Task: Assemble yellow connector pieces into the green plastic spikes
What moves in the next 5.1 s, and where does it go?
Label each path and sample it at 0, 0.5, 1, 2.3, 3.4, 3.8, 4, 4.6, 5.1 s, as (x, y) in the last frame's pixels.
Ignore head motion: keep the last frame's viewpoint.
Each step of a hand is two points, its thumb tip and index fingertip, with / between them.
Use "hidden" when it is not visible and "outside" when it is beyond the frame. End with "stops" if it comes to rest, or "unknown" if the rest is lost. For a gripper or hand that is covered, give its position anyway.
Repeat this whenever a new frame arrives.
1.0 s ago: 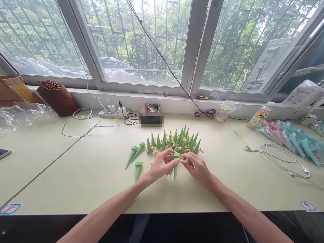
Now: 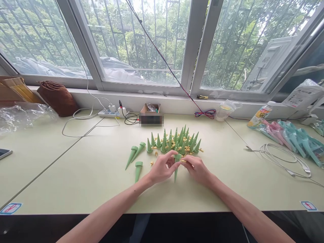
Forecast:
right hand: (183, 162)/(182, 165) (182, 161)/(184, 169) (182, 163)/(181, 161) (184, 162)/(187, 168) (184, 158)/(184, 162) (182, 162)/(182, 158) stops

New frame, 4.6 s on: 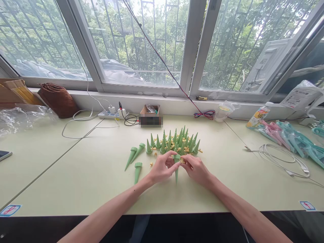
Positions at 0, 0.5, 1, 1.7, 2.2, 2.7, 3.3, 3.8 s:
right hand: (182, 163)/(180, 161) (182, 163)/(180, 161) (183, 163)/(181, 165) (184, 162)/(187, 170) (181, 164)/(180, 160) (183, 163)/(180, 163) (185, 160)/(191, 169) (184, 161)/(188, 170)

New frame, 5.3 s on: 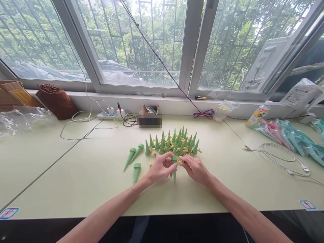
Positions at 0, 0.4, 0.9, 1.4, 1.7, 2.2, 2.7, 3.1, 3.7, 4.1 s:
right hand: (182, 163)/(179, 161) (182, 163)/(180, 164) (183, 162)/(184, 169) (181, 163)/(180, 162) (181, 164)/(180, 161) (182, 163)/(179, 162) (185, 161)/(187, 169) (183, 159)/(184, 166) (183, 162)/(180, 162) (183, 162)/(182, 166)

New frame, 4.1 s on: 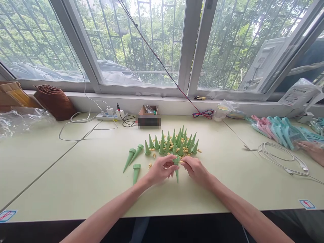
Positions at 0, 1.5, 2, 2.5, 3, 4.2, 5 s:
right hand: (183, 162)/(182, 167) (185, 162)/(186, 169) (181, 162)/(180, 158) (182, 163)/(178, 163) (181, 164)/(183, 171) (184, 164)/(181, 163) (185, 162)/(191, 172)

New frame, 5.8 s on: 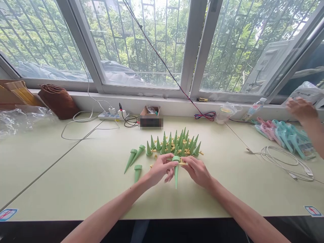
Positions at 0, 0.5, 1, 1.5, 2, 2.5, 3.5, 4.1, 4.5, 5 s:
right hand: (184, 165)/(180, 160) (185, 165)/(179, 164) (185, 164)/(187, 172) (184, 163)/(186, 171) (185, 161)/(183, 160) (186, 162)/(184, 166) (186, 161)/(185, 165) (184, 161)/(185, 168) stops

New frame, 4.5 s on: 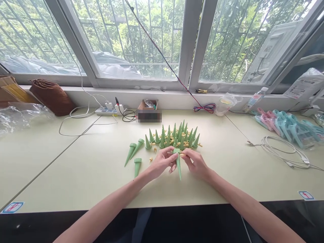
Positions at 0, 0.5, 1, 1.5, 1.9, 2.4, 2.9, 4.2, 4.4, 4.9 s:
green plastic spike: (178, 161) (179, 162) (178, 158) (178, 161) (174, 162) (173, 163) (174, 162) (176, 167) (175, 168) (170, 166)
yellow connector piece: (182, 155) (183, 156) (183, 156) (183, 155) (182, 157) (181, 162) (182, 161) (181, 165) (179, 165) (175, 167)
left hand: (179, 154)/(179, 155) (179, 155)/(180, 154) (179, 158)/(180, 158) (180, 154)/(180, 155) (180, 154)/(181, 153) (181, 157)/(187, 158) (182, 158)/(188, 159) (179, 154)/(177, 164) (177, 153)/(171, 164) (173, 151)/(162, 161)
right hand: (184, 155)/(184, 161) (184, 156)/(184, 161) (182, 155)/(183, 161) (183, 155)/(184, 161) (184, 159)/(180, 154) (182, 161)/(181, 163) (183, 160)/(182, 164) (188, 151)/(189, 158) (188, 151)/(190, 160) (186, 151)/(187, 159)

